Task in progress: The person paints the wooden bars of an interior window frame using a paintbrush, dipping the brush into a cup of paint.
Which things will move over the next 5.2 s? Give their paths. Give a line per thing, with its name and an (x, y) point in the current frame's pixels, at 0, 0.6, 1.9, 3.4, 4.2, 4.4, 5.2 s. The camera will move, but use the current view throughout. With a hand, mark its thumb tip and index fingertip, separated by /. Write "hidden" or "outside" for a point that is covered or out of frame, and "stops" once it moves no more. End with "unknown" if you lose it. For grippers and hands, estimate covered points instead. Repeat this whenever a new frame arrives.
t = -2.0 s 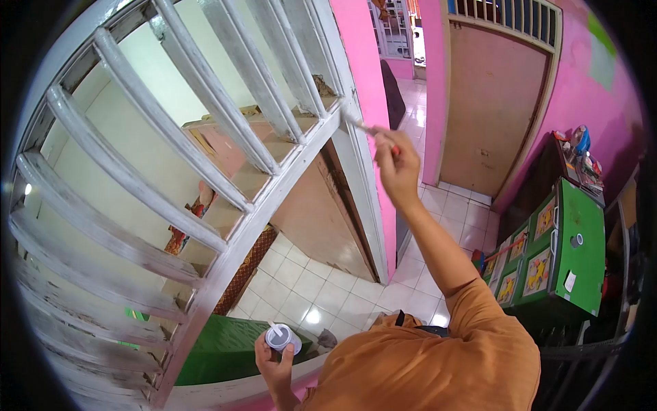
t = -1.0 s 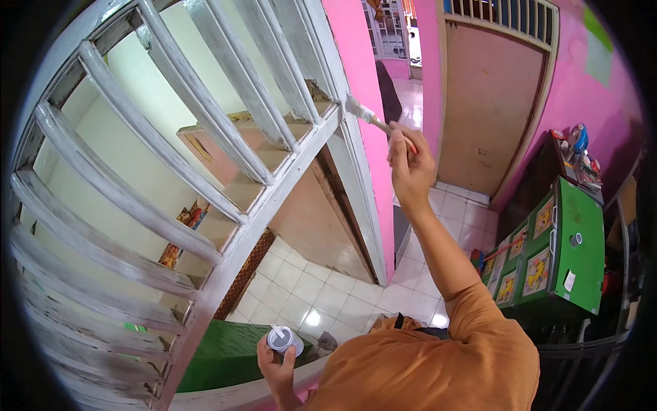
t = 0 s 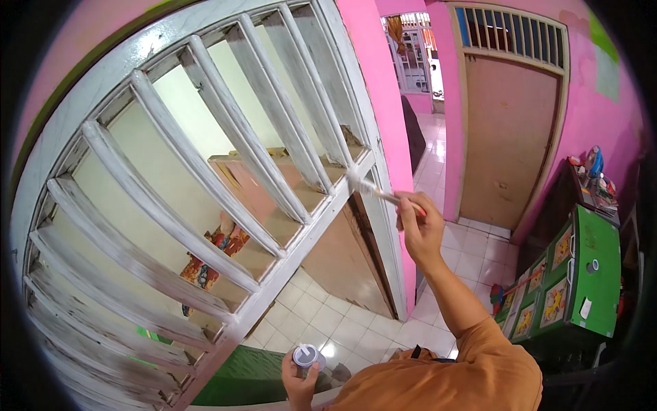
wooden-handled paintbrush: (384, 195) (416, 227) (351, 300) outside outside outside outside
small paint cup with stirrer: (307, 359) (313, 345) (310, 347) outside outside outside outside
left hand: (318, 364)/(299, 350) (322, 352)/(305, 338) (321, 349)/(303, 340) outside outside outside outside
right hand: (404, 200)/(399, 193) (444, 231)/(433, 224) (372, 294)/(367, 293) outside outside outside outside

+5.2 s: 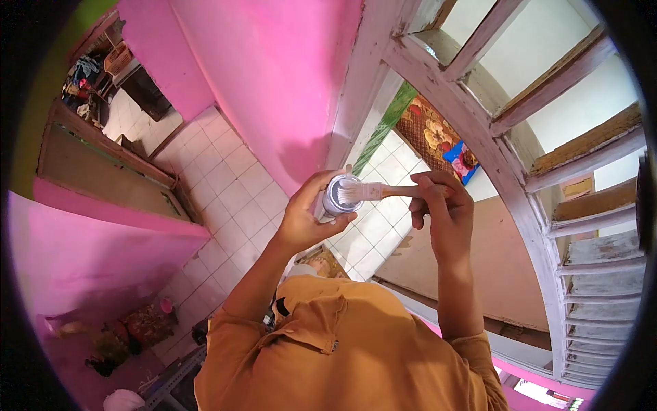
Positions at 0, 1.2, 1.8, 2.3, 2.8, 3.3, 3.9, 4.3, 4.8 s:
wooden-handled paintbrush: (390, 191) (400, 161) (399, 131) (391, 127) (408, 159) (427, 171) (384, 155) (446, 172) (450, 178)
small paint cup with stirrer: (341, 196) (335, 146) (306, 170) (303, 184) (318, 209) (327, 213) (310, 214) (336, 213) (356, 210)
left hand: (351, 216)/(343, 172) (350, 165)/(335, 122) (318, 189)/(303, 151) (315, 201)/(301, 165) (326, 225)/(313, 192) (335, 229)/(323, 196) (318, 231)/(306, 197) (341, 230)/(332, 195) (361, 227)/(357, 192)
right hand: (421, 180)/(413, 181) (422, 179)/(399, 162) (415, 163)/(408, 140) (389, 163)/(398, 138) (395, 192)/(412, 164) (414, 204)/(430, 177) (379, 182)/(388, 159) (437, 204)/(451, 182) (440, 212)/(452, 193)

